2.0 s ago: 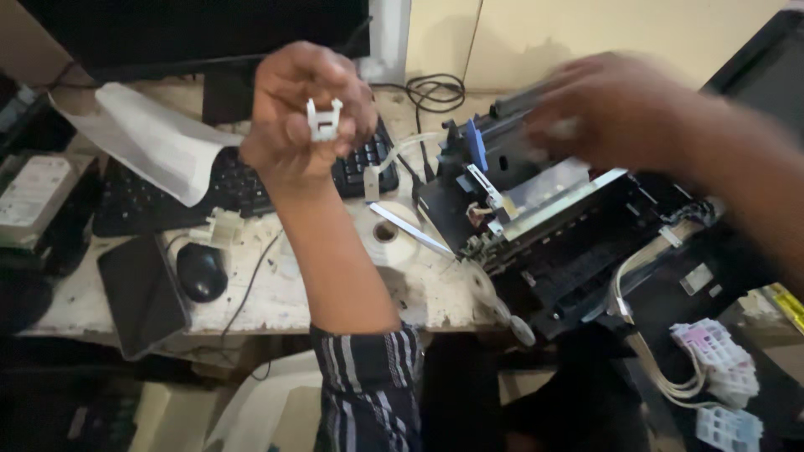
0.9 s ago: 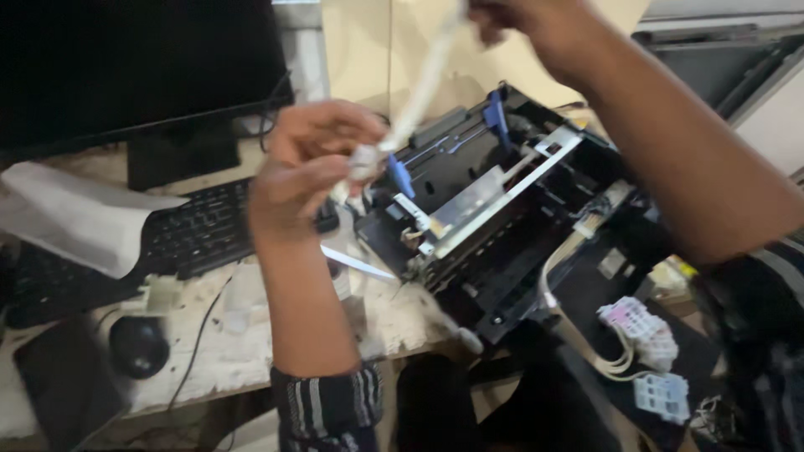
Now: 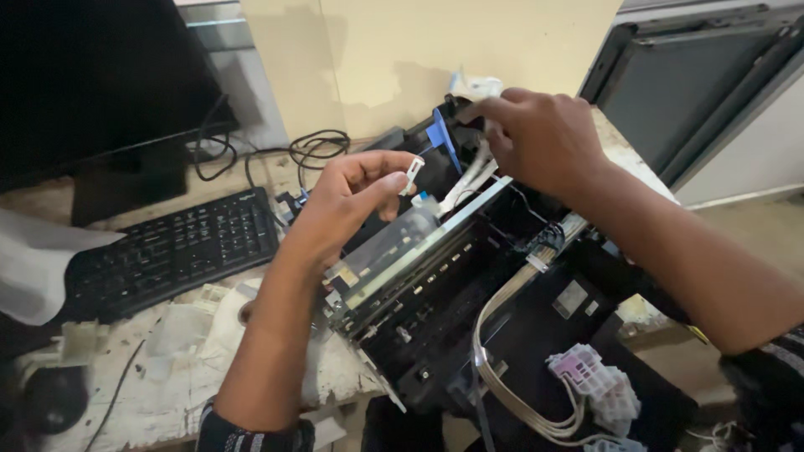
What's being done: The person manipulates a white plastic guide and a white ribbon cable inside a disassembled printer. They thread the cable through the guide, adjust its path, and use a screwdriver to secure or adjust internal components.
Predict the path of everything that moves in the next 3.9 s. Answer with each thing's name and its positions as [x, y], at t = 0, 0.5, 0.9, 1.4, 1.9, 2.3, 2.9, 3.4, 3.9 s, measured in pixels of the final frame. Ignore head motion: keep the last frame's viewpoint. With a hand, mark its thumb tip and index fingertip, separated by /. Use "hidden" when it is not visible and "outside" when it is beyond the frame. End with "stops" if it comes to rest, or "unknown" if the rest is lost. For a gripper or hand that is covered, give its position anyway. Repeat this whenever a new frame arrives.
wavy white ribbon cable with blue tips: [440, 206] [439, 194] [460, 148] [474, 190] [433, 202] [467, 142] [497, 209] [504, 210] [501, 201]
white ribbon cable with blue tips: [482, 148] [535, 129] hidden hidden hidden hidden hidden hidden hidden
left hand: [404, 181]/[419, 169] [408, 184]/[422, 172] [403, 179]/[419, 169] [400, 177]/[420, 166] [398, 178]/[423, 153] [393, 170]/[400, 166] [389, 159]/[406, 154] [401, 169]/[408, 169] [404, 178]/[411, 172]
right hand: [490, 133]/[478, 114] [450, 189]/[429, 162] [462, 155]/[445, 137] [462, 159]/[449, 158] [447, 187]/[441, 179] [484, 131]/[479, 126] [457, 174]/[444, 157] [466, 152]/[446, 149] [461, 156]/[452, 142]

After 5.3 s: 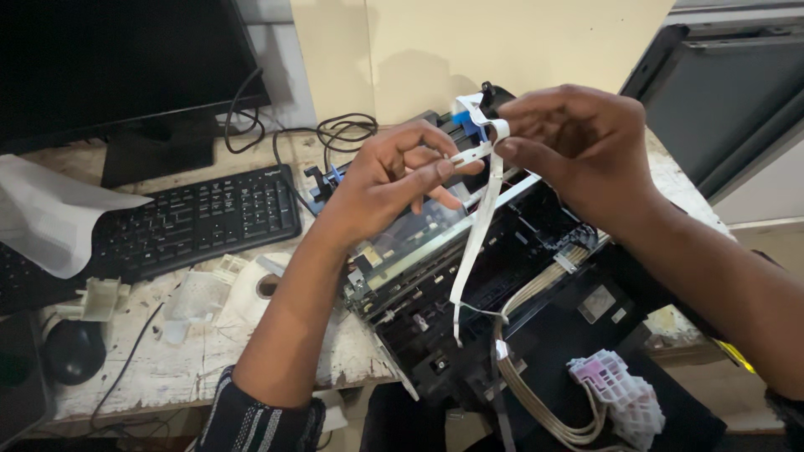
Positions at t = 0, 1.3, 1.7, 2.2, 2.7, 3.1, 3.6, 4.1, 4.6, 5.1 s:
white plastic guide clip: [471, 154] [491, 147] [486, 160] [471, 246] [483, 152] [465, 168] [460, 176] [459, 185] [461, 178] [465, 169]
wavy white ribbon cable with blue tips: [485, 207] [448, 200] [442, 166] [406, 158] [416, 169] [411, 187] [414, 191] [408, 200] [433, 248] [433, 240]
left hand: [448, 166]/[455, 157] [462, 182]/[463, 149] [437, 167]/[450, 152] [421, 146]/[423, 137] [435, 164]/[437, 150] [446, 178]/[451, 164] [460, 185]/[458, 182] [447, 197]/[468, 180] [441, 184]/[456, 163] [451, 171]/[449, 165]
right hand: [508, 146]/[506, 117] [495, 150]/[497, 125] [509, 160]/[512, 140] [497, 239]/[478, 227] [506, 154]/[504, 145] [484, 173]/[483, 156] [476, 184]/[478, 174] [479, 193]/[478, 180] [480, 185]/[480, 174] [484, 176]/[482, 163]

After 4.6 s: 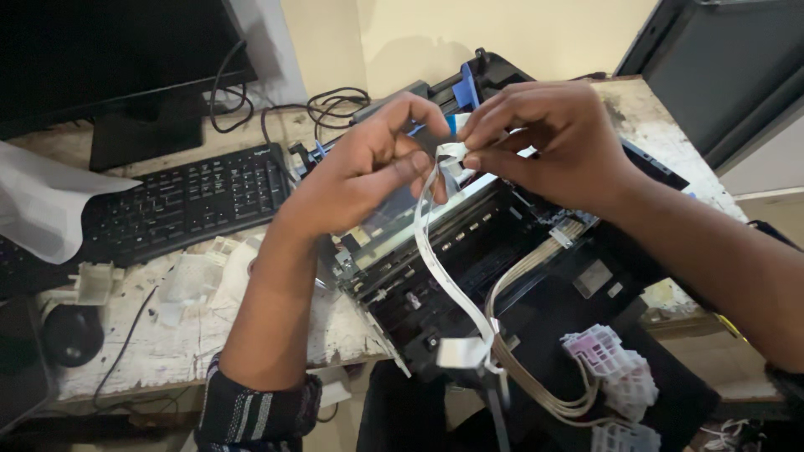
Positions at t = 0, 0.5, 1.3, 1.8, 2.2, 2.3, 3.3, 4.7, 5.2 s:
white plastic guide clip: [451, 152] [455, 142] [452, 144] [465, 112] [645, 24] [658, 46] [712, 51] [466, 99] [453, 98]
wavy white ribbon cable with blue tips: [422, 226] [423, 218] [425, 151] [433, 155] [433, 149] stops
white ribbon cable with blue tips: hidden hidden hidden hidden hidden hidden [640, 86] [457, 168] [459, 186]
left hand: [429, 158]/[445, 135] [440, 144]/[438, 138] [425, 164]/[424, 152] [425, 166]/[422, 159] [421, 157]/[422, 157] [419, 159]/[422, 157] [418, 154]/[416, 154] [426, 155]/[417, 159] [434, 154]/[425, 156]
right hand: [471, 159]/[471, 147] [475, 149]/[473, 135] [474, 151]/[472, 137] [485, 128]/[480, 119] [648, 50]/[646, 45] [674, 64]/[671, 67] [696, 105]/[703, 72] [473, 124]/[452, 117] [478, 132]/[440, 108]

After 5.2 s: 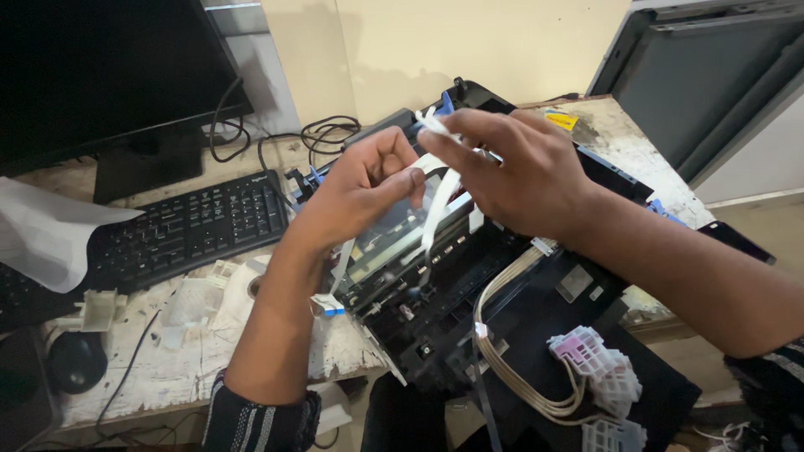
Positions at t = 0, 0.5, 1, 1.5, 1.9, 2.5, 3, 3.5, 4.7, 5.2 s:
white plastic guide clip: [432, 123] [435, 111] [440, 140] [434, 163] [430, 183] [422, 217] [407, 202] [399, 171] [440, 97] [427, 114]
wavy white ribbon cable with blue tips: [420, 166] [401, 194] [414, 175] [404, 169] [394, 145] [405, 150] [340, 265] [333, 270] [418, 174] [432, 186]
white ribbon cable with blue tips: [442, 201] [445, 200] [432, 185] [420, 176] [435, 158] [458, 264] [432, 257] [422, 248] [399, 223] [386, 230]
left hand: [419, 174]/[411, 176] [434, 202]/[427, 201] [410, 185]/[406, 186] [401, 175]/[402, 178] [386, 149]/[384, 155] [398, 158]/[394, 162] [423, 198]/[416, 197] [428, 196]/[420, 191] [415, 180]/[411, 176] [427, 180]/[445, 184]
right hand: [458, 152]/[421, 132] [467, 151]/[427, 119] [479, 197]/[441, 148] [465, 207]/[445, 165] [482, 143]/[468, 112] [440, 221]/[435, 212] [437, 218]/[409, 211] [428, 202]/[400, 186] [474, 190]/[448, 105] [474, 196]/[429, 126]

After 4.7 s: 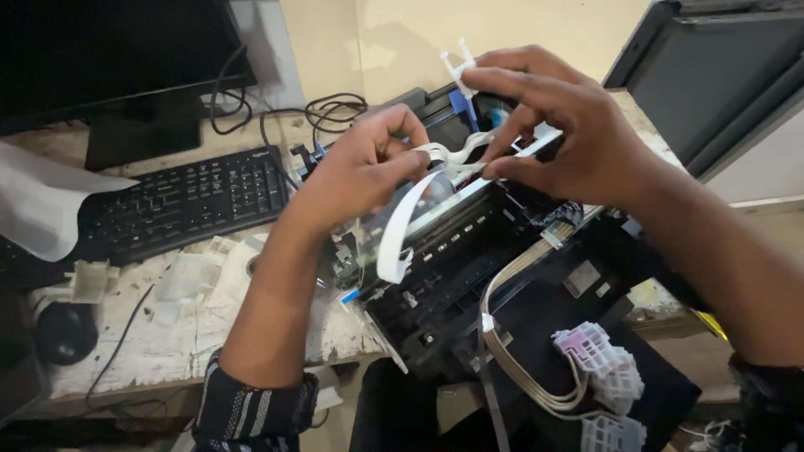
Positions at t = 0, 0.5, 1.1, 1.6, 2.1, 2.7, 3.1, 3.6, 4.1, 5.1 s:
white plastic guide clip: [460, 68] [444, 87] [435, 97] [426, 123] [439, 113] [431, 120] [434, 115] [437, 104] [444, 94] [474, 49]
wavy white ribbon cable with blue tips: [431, 152] [445, 165] [448, 190] [447, 192] [437, 176] [436, 174] [427, 163] [429, 173] [428, 168] [435, 143]
white ribbon cable with blue tips: [408, 203] [395, 210] [391, 237] [386, 236] [375, 224] [376, 221] [391, 192] [394, 186] [391, 178] [374, 237]
left hand: [426, 158]/[422, 155] [441, 158]/[459, 165] [441, 195]/[455, 189] [432, 193]/[445, 190] [417, 179]/[430, 176] [424, 174]/[436, 173] [442, 207]/[452, 158] [445, 190]/[442, 173] [437, 180]/[436, 165] [427, 160]/[422, 146]
right hand: [489, 171]/[469, 76] [489, 178]/[447, 100] [482, 196]/[437, 107] [485, 213]/[429, 134] [489, 206]/[440, 120] [489, 193]/[437, 129] [493, 176]/[439, 124] [493, 173]/[440, 110] [497, 156]/[445, 101] [492, 138]/[482, 57]

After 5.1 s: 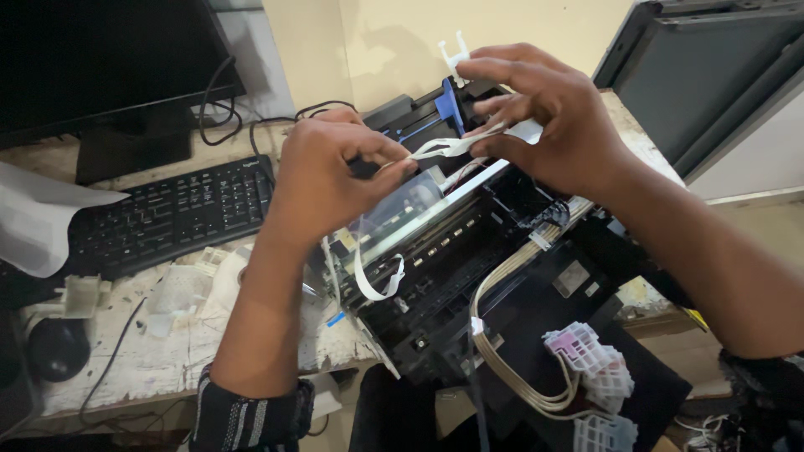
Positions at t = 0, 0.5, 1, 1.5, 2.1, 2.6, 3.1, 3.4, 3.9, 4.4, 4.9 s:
white plastic guide clip: [455, 58] [462, 39] [474, 32] [470, 34] [468, 36] [464, 41] [465, 45] [467, 40] [449, 161] [442, 167] [436, 168]
wavy white ribbon cable with blue tips: [420, 151] [417, 151] [419, 159] [415, 155] [413, 157] [420, 152] [414, 146] [364, 268] [422, 251] stops
white ribbon cable with blue tips: [361, 245] [351, 253] [350, 260] [350, 260] [348, 258] [352, 257] [355, 258] [364, 225] [380, 245] [376, 243] [374, 241]
left hand: [412, 167]/[407, 154] [404, 166]/[400, 153] [412, 171]/[410, 163] [403, 168]/[406, 152] [409, 173]/[387, 142] [413, 186]/[405, 159] [404, 166]/[404, 158] [384, 164]/[381, 161] [419, 192]/[414, 183] [419, 185]/[413, 176] [422, 182]/[417, 172]
right hand: [476, 145]/[463, 66] [481, 131]/[470, 51] [484, 119]/[480, 41] [485, 125]/[479, 50] [483, 124]/[477, 48] [484, 125]/[475, 49] [483, 129]/[471, 54] [476, 138]/[475, 60] [468, 170]/[456, 153] [461, 164]/[448, 153] [455, 165]/[448, 153]

